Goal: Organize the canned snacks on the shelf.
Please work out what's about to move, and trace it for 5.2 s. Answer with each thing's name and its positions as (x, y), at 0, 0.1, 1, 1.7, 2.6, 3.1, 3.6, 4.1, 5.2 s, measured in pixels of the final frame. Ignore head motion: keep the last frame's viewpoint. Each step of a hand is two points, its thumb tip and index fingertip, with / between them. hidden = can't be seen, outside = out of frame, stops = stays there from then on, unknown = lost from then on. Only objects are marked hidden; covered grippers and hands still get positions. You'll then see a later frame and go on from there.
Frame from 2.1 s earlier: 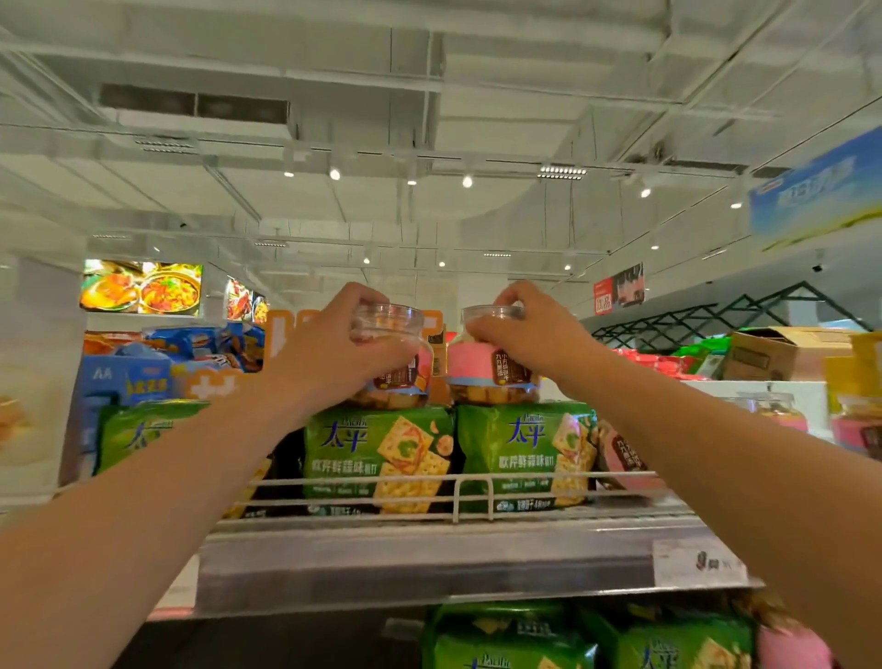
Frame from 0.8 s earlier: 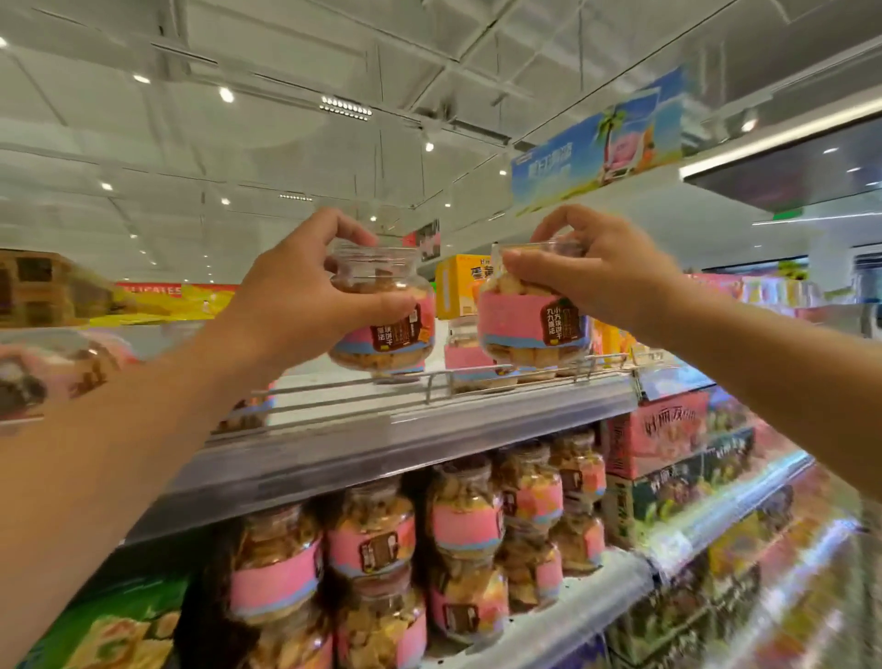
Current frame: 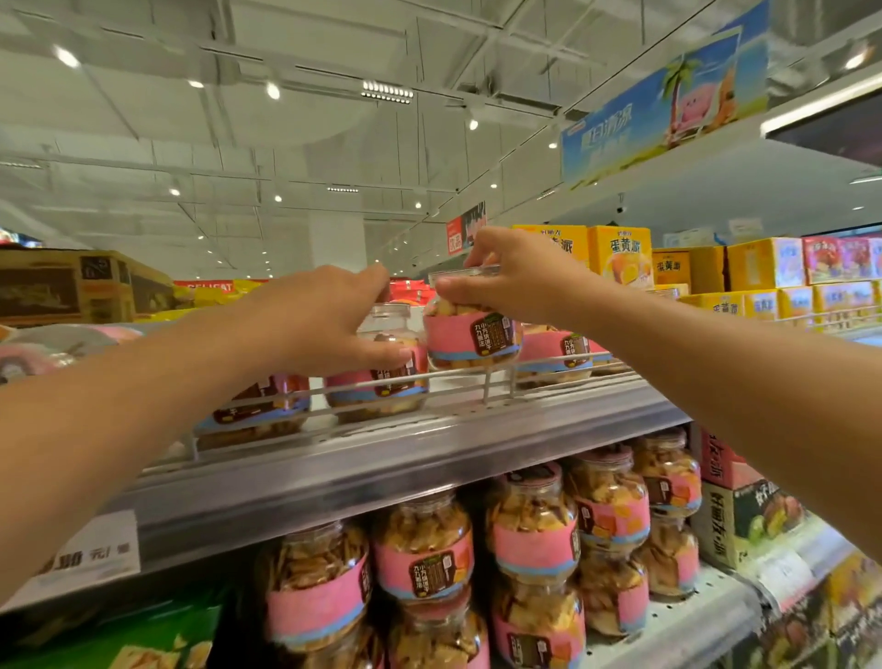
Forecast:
clear biscuit jar with pink label: (473, 321) (470, 330) (472, 353) stops
clear biscuit jar with pink label: (55, 353) (55, 353) (55, 353) (55, 353) (64, 378) (88, 399) (74, 400) (93, 207) (359, 248)
clear biscuit jar with pink label: (251, 400) (251, 400) (251, 400) (251, 400) (249, 377) (248, 379) (243, 379) (264, 203) (463, 248)
left hand: (413, 356)/(382, 305) (409, 353)/(392, 294) (413, 353)/(407, 296) (101, 316)/(103, 292) (107, 353)/(127, 340) (134, 354)/(163, 323) (110, 344)/(105, 337) (116, 130)/(97, 121) (372, 182)/(359, 183)
right hand: (432, 281)/(465, 265) (428, 289)/(463, 275) (438, 306)/(471, 298) (249, 332)/(236, 291) (179, 328)/(213, 316) (175, 336)/(206, 313) (179, 333)/(196, 316) (221, 123)/(239, 134) (438, 197)/(435, 202)

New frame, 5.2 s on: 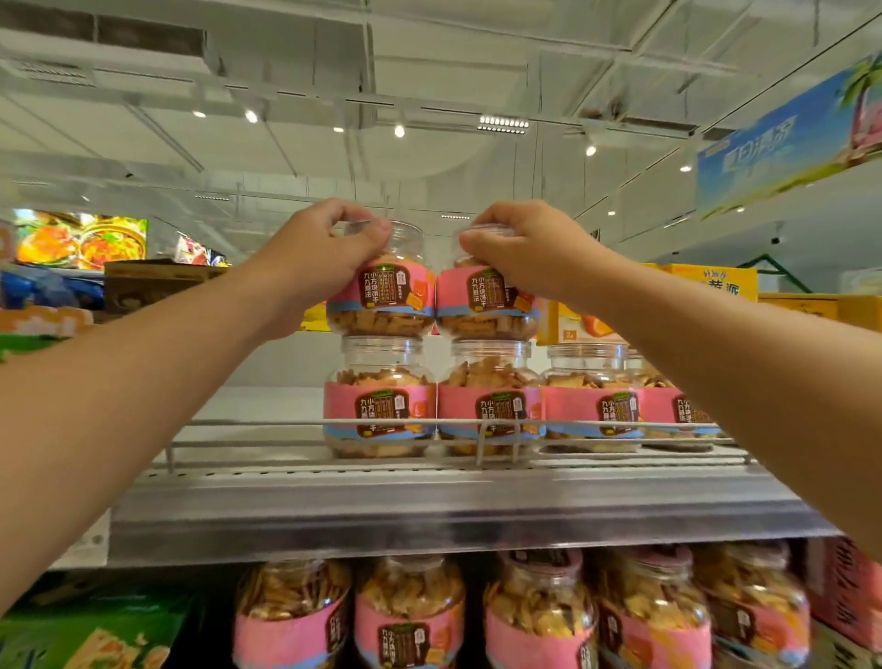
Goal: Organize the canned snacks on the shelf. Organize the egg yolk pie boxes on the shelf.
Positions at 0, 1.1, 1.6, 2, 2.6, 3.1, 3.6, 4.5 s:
small yellow egg yolk pie box: (586, 320) (586, 320) (586, 320) (586, 320) (591, 305) (646, 273) (822, 286) (828, 321)
small yellow egg yolk pie box: (712, 286) (712, 286) (712, 286) (712, 286) (721, 300) (784, 276) outside outside
left hand: (390, 216)/(385, 217) (717, 457)/(671, 435) (714, 414)/(687, 427) (703, 304)/(670, 256) (632, 325)/(612, 261) (662, 293)/(665, 241) (851, 301)/(846, 248) (858, 338)/(838, 283)
right hand: (460, 231)/(464, 236) (757, 448)/(732, 420) (779, 439)/(730, 412) (773, 308)/(751, 274) (717, 312)/(719, 257) (794, 283)/(791, 233) outside outside

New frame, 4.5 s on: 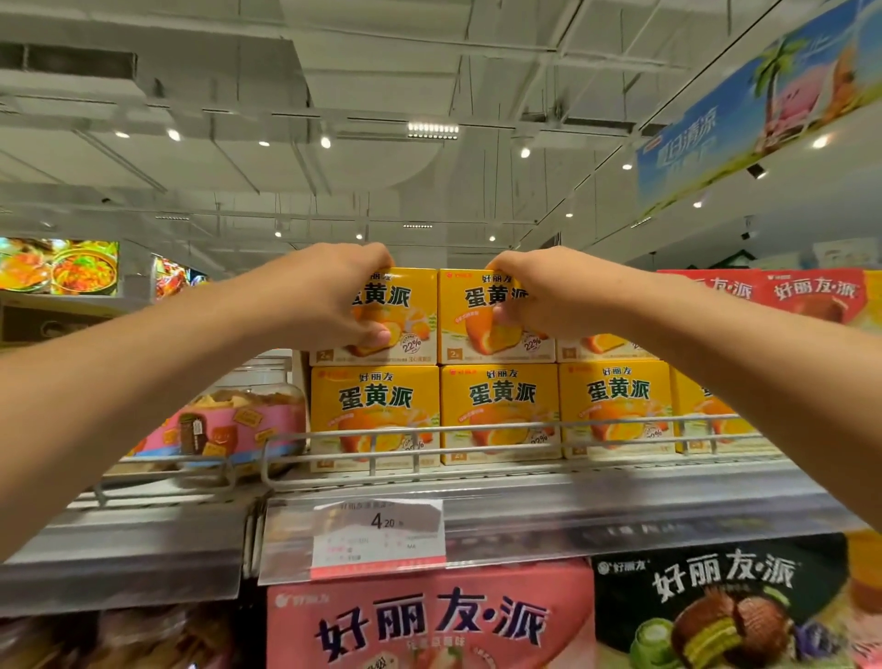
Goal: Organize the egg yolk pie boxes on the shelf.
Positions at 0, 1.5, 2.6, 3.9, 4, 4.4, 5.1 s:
small red choco pie box: (816, 295) (816, 295) (816, 295) outside outside outside outside
left hand: (391, 335)/(390, 270) (365, 530)/(350, 434) (853, 484)/(771, 416) outside outside outside outside
right hand: (489, 308)/(487, 277) (414, 503)/(414, 417) (879, 474)/(827, 405) outside outside outside outside

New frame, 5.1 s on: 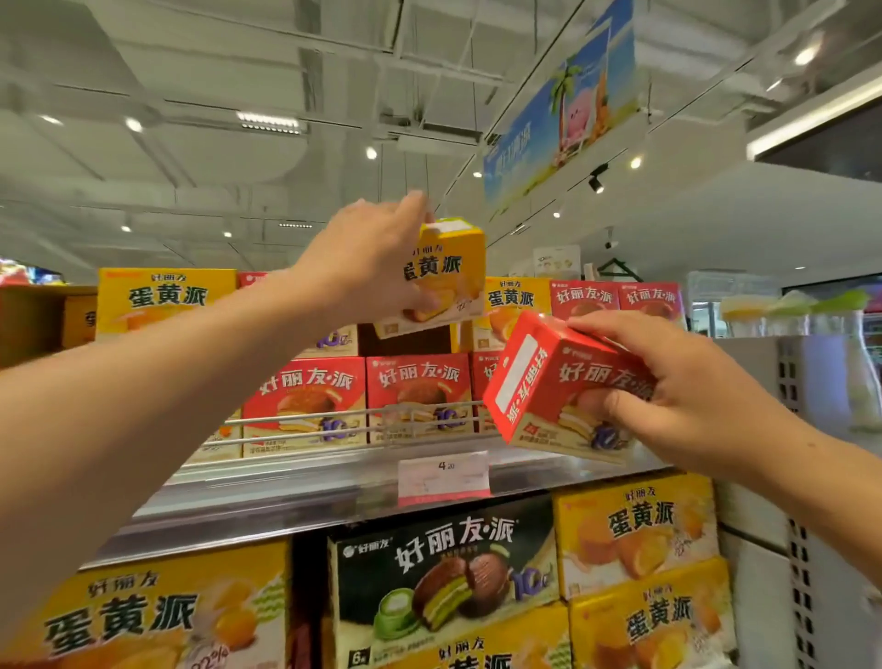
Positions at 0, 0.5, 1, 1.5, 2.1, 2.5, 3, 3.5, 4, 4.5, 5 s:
small red choco pie box: (572, 389) (425, 221) (410, 276) (413, 311) (398, 311) stops
small yellow egg yolk pie box: (427, 279) (209, 299) (195, 344) (233, 367) (307, 374) (323, 383) (121, 418) outside outside outside outside
small yellow egg yolk pie box: (511, 309) (511, 309) (511, 309) (511, 309) (511, 307) (522, 299) (357, 346) outside outside outside outside
left hand: (440, 304)/(427, 225) (229, 336)/(230, 229) (206, 384)/(216, 269) (241, 402)/(256, 291) (315, 408)/(326, 299) (330, 418)/(346, 311) (128, 468)/(161, 327) outside outside outside outside
right hand: (580, 400)/(557, 318) (430, 219)/(405, 160) (399, 270)/(387, 225) (396, 305)/(387, 261) (504, 331)/(497, 264) (519, 328)/(507, 252) (396, 371)/(365, 254) outside outside outside outside

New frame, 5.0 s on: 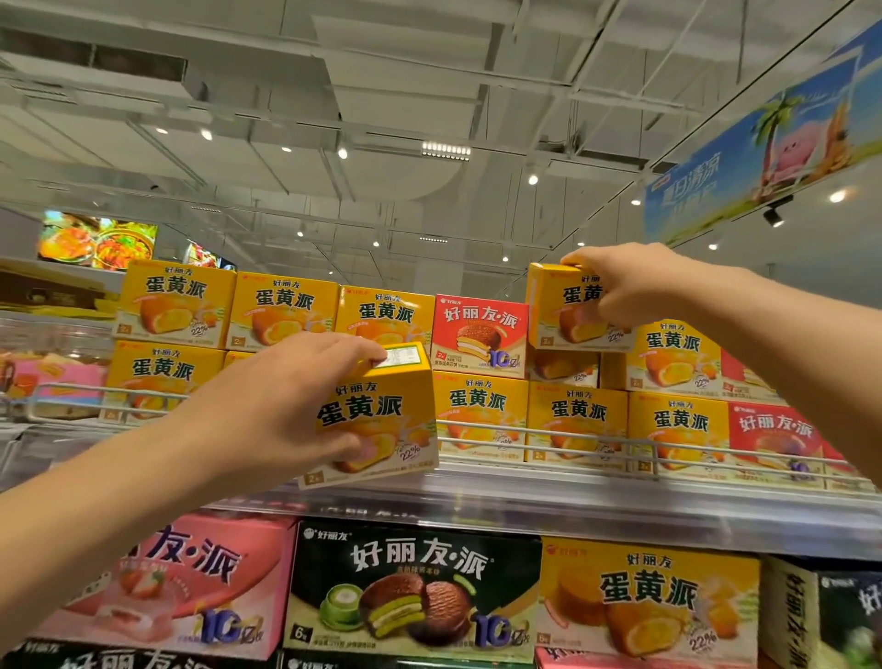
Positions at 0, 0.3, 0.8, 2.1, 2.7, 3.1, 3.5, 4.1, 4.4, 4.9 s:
small yellow egg yolk pie box: (369, 418) (375, 416) (366, 423) (480, 256) (482, 293) (474, 335) stops
small yellow egg yolk pie box: (579, 308) (577, 345) stops
small red choco pie box: (480, 335) (480, 335) (477, 336) (602, 496) (619, 503) (617, 506) (680, 537) outside outside outside
left hand: (377, 449)/(391, 345) (383, 448)/(398, 343) (377, 456)/(391, 351) (482, 281)/(507, 210) (489, 311)/(497, 257) (481, 354)/(492, 303) (646, 407)/(634, 342) outside outside outside/(857, 319)
right hand: (572, 315)/(561, 267) (564, 351)/(552, 315) (474, 358)/(478, 290) (608, 523)/(583, 418) (624, 527)/(596, 429) (619, 524)/(591, 428) (681, 550)/(659, 448) outside outside outside

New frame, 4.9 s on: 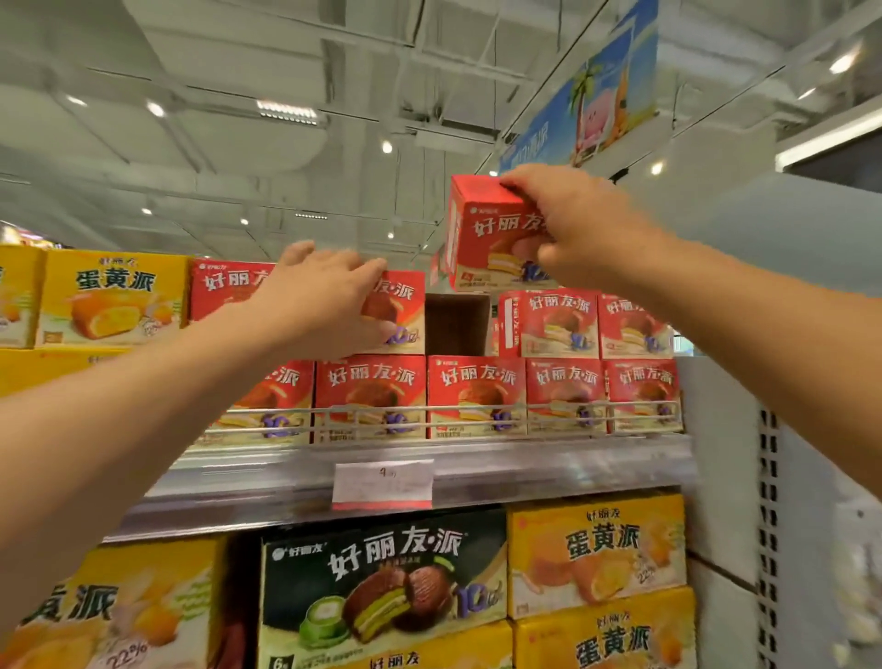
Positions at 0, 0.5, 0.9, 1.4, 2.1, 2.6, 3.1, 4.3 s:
small red choco pie box: (504, 234) (472, 273) (476, 318) stops
dark green matcha pie box: (386, 586) (386, 586) (386, 586) (386, 586) (386, 586) (391, 581) outside outside
large yellow egg yolk pie box: (117, 610) (117, 610) (117, 610) (117, 610) (117, 610) (117, 610) (117, 610) (95, 588)
left hand: (401, 322)/(387, 248) (388, 332)/(385, 256) (384, 330)/(385, 251) (330, 473)/(315, 422) (313, 619)/(272, 525) (314, 651)/(286, 557) outside outside
right hand: (519, 248)/(497, 184) (476, 277)/(458, 234) (471, 320)/(455, 282) (428, 491)/(419, 437) (414, 502)/(414, 450) (415, 498)/(416, 445) outside/(331, 552) (39, 631)/(141, 513)

